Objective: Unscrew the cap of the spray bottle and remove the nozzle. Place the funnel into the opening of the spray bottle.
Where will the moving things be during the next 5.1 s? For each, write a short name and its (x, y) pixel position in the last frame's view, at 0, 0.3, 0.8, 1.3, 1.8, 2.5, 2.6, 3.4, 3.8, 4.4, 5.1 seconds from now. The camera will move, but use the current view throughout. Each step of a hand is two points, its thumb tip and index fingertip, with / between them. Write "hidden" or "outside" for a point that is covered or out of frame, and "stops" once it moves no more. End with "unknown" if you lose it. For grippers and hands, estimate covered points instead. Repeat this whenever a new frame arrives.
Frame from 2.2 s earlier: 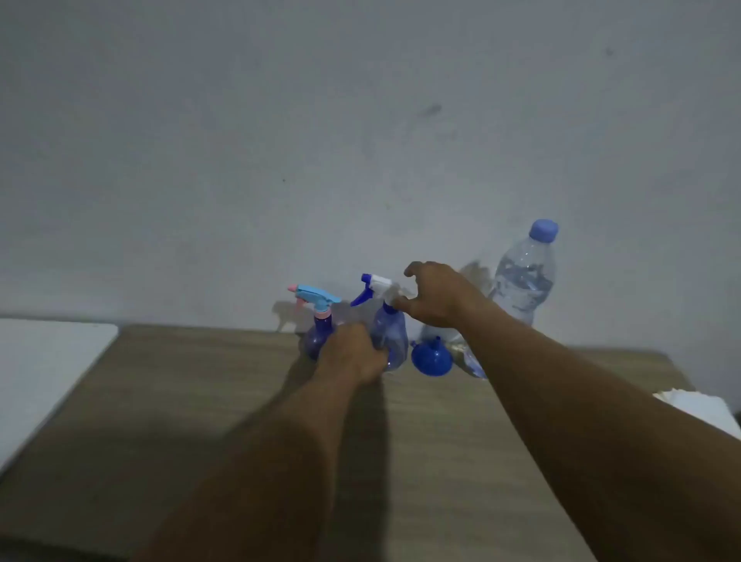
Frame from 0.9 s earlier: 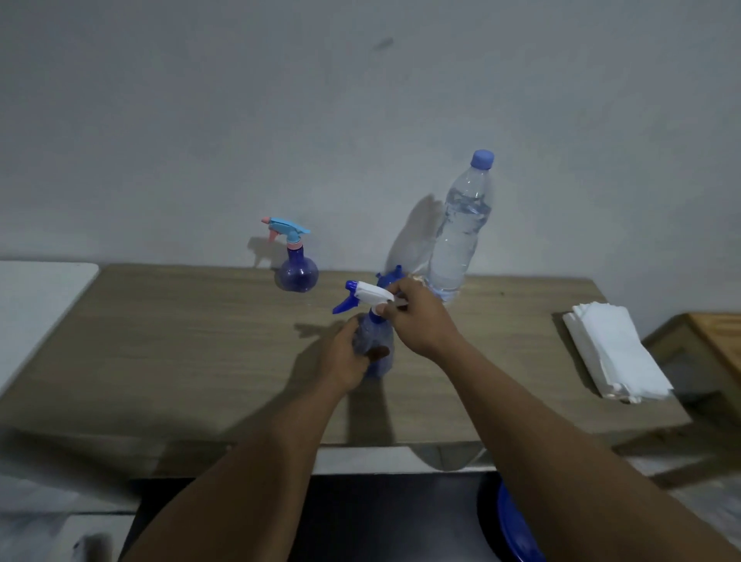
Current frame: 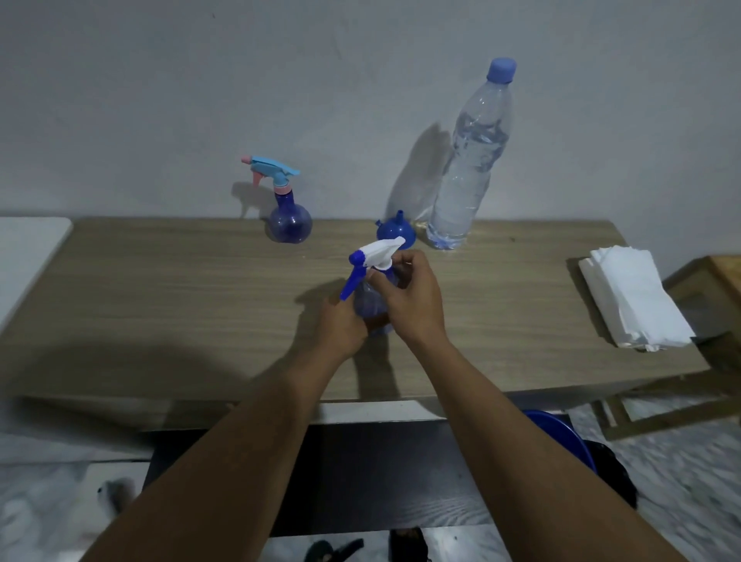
translucent blue spray bottle body: (370, 302) (367, 297) (367, 297) (366, 299) (363, 299) (361, 294) (362, 295) (372, 293) (373, 293) (369, 287) (358, 283)
white and blue spray nozzle: (375, 255) (379, 257) (383, 255) (376, 252) (376, 249) (377, 248) (377, 248) (366, 205) (452, 91) (425, 287) (408, 295)
left hand: (368, 311)/(363, 304) (375, 313)/(371, 286) (377, 314)/(372, 280) (389, 311)/(375, 279) (384, 311)/(371, 282) (371, 310)/(372, 281) (377, 313)/(373, 282) (385, 313)/(365, 269) (386, 312)/(367, 276) (387, 308)/(370, 267) (370, 303)/(353, 261)
right hand: (369, 274)/(384, 259) (373, 276)/(388, 258) (376, 273)/(381, 255) (372, 272)/(385, 257) (369, 269)/(384, 252) (369, 270)/(375, 259) (368, 271)/(382, 243) (374, 231)/(386, 187) (454, 130)/(480, 80) (431, 300)/(435, 292) (413, 250)/(417, 239)

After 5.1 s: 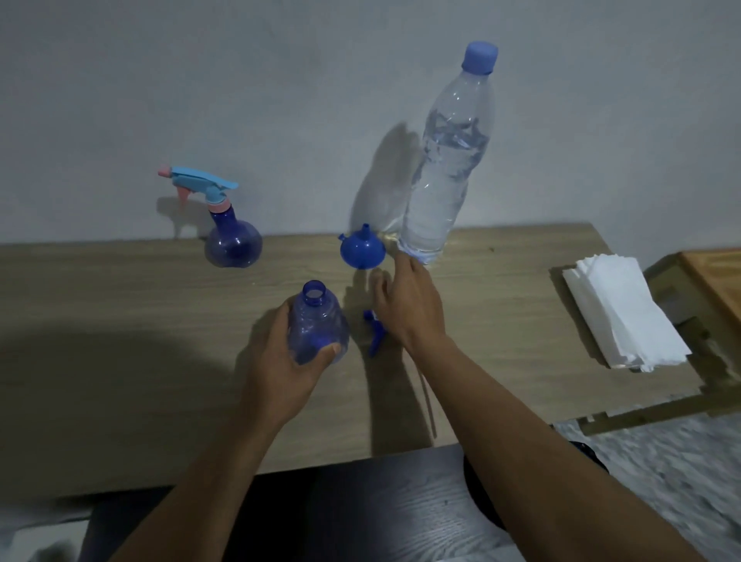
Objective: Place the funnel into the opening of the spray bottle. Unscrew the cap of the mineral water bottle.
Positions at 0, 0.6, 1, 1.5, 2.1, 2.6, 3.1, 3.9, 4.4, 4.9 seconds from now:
blue plastic funnel: (362, 249) (346, 247) (354, 238) (351, 241) (312, 250) (309, 272) stops
clear mineral water bottle: (447, 163) (447, 163) (447, 163) (447, 163) (447, 163) (447, 163) (447, 163) (447, 163) (509, 139) (654, 162)
light blue bottle cap: (479, 58) (479, 58) (479, 58) (479, 58) (479, 58) (479, 58) (479, 58) (479, 58) (469, 60) (557, 84)
left hand: (334, 347)/(309, 299) (335, 348)/(310, 299) (337, 346)/(308, 296) (342, 349)/(309, 302) (339, 348)/(305, 303) (337, 350)/(307, 305) (320, 362)/(289, 333) (475, 270)/(434, 245) (470, 201)/(427, 186) (527, 249)/(477, 214)
right hand: (383, 276)/(387, 261) (340, 265)/(360, 242) (340, 256)/(371, 225) (340, 258)/(374, 195) (304, 298)/(321, 210) (296, 304)/(324, 227) (288, 314)/(329, 225) (468, 142)/(537, 65) (437, 139)/(472, 65) (514, 174)/(556, 94)

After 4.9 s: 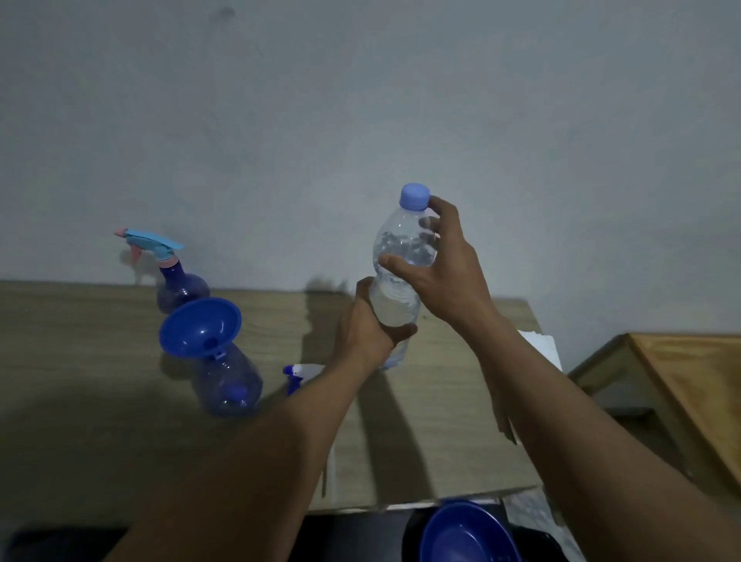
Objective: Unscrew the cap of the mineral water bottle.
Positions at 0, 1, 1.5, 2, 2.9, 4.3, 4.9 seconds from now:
clear mineral water bottle: (399, 275) (409, 353) (405, 345) (399, 335) (396, 332) stops
light blue bottle cap: (415, 196) (427, 285) (433, 279) (424, 263) (416, 259) (467, 339) (422, 439)
left hand: (420, 324)/(383, 288) (445, 390)/(399, 338) (438, 365)/(395, 321) (427, 354)/(397, 322) (422, 353)/(392, 325) (422, 356)/(388, 318) (424, 360)/(381, 318)
right hand: (383, 262)/(421, 202) (383, 355)/(432, 287) (412, 284)/(436, 270) (402, 262)/(423, 256) (410, 258)/(411, 242) (463, 347)/(467, 323) (419, 446)/(421, 424)

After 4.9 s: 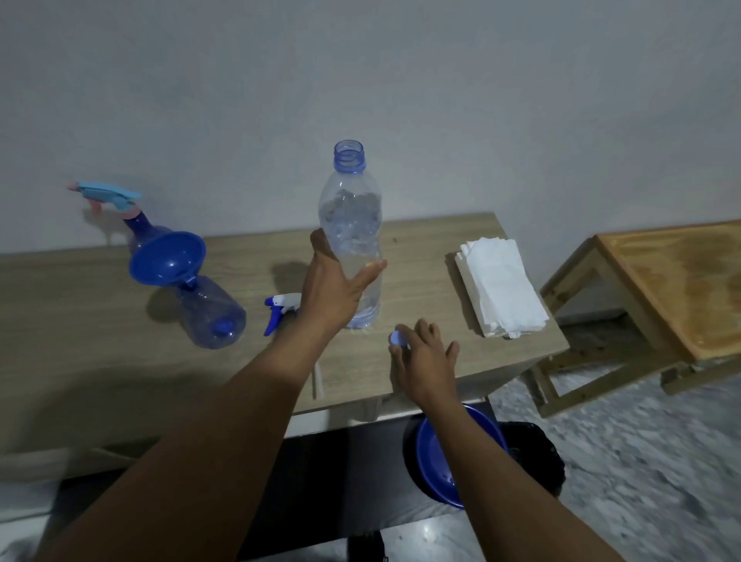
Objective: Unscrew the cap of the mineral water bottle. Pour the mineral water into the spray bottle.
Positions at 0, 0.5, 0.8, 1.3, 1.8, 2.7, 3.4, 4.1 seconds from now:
translucent blue spray bottle body: (210, 313) (210, 313) (210, 313) (210, 313) (211, 323) (198, 331) stops
clear mineral water bottle: (352, 236) (355, 240) (354, 241) (346, 233) (348, 232) (289, 248) (316, 268) (319, 265)
left hand: (382, 261)/(340, 230) (385, 276)/(348, 244) (339, 301)/(336, 249) (200, 271)/(82, 266) (206, 276)/(152, 242) (182, 269)/(124, 241) (186, 280)/(141, 244) (190, 280)/(146, 242)
right hand: (394, 345)/(395, 328) (408, 314)/(416, 285) (358, 253)/(389, 194) (313, 235)/(373, 191) (318, 217)/(367, 174) (238, 245)/(190, 146) (253, 269)/(195, 194) (257, 274)/(199, 210)

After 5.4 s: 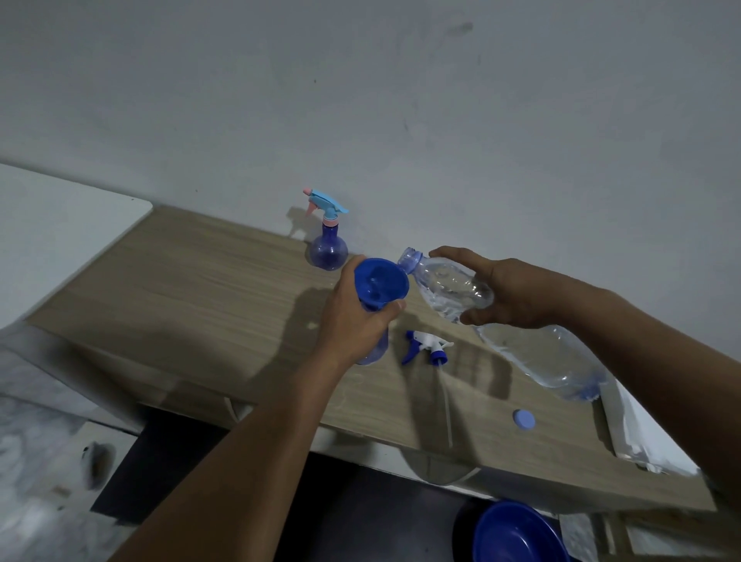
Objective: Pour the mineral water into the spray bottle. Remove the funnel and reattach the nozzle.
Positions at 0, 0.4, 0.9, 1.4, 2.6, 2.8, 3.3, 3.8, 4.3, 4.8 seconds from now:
translucent blue spray bottle body: (376, 346) (380, 342) (384, 337) (390, 338) (368, 335) (367, 334) (366, 328) stops
blue plastic funnel: (381, 283) (384, 283) (389, 280) (394, 282) (370, 278) (372, 276) (387, 270) (408, 277) (394, 291) (389, 300)
clear mineral water bottle: (504, 328) (484, 285) (507, 264) (513, 265) (509, 256) stops
left hand: (402, 301)/(382, 264) (400, 301)/(378, 260) (401, 301)/(377, 259) (404, 303)/(380, 262) (376, 338)/(370, 314) (368, 339)/(368, 315) (374, 336)/(367, 305) (375, 338)/(362, 304) stops
right hand: (461, 318)/(435, 248) (463, 281)/(474, 207) (489, 255)/(540, 210) (489, 261)/(557, 212) (353, 299)/(387, 257) (352, 299)/(385, 283) (377, 300)/(386, 246) (387, 297)/(418, 271) (380, 307)/(402, 294) (425, 351)/(430, 347)

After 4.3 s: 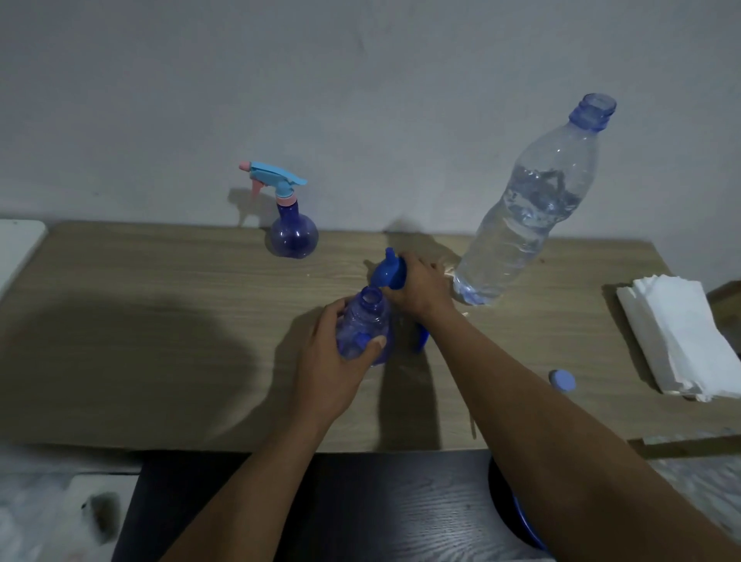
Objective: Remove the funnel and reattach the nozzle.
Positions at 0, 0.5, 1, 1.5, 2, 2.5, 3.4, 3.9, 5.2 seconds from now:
white and blue spray nozzle: (421, 336) (430, 320) (456, 285) (433, 97) (356, 269) (349, 277) (353, 274) (355, 275) (379, 269)
right hand: (375, 293)/(396, 268) (439, 331)/(442, 324) (460, 300)/(469, 277) (433, 137)/(463, 105) (360, 284)/(373, 259) (359, 298)/(372, 288) (360, 294)/(366, 284) (373, 298)/(365, 278) (354, 301)/(368, 288)

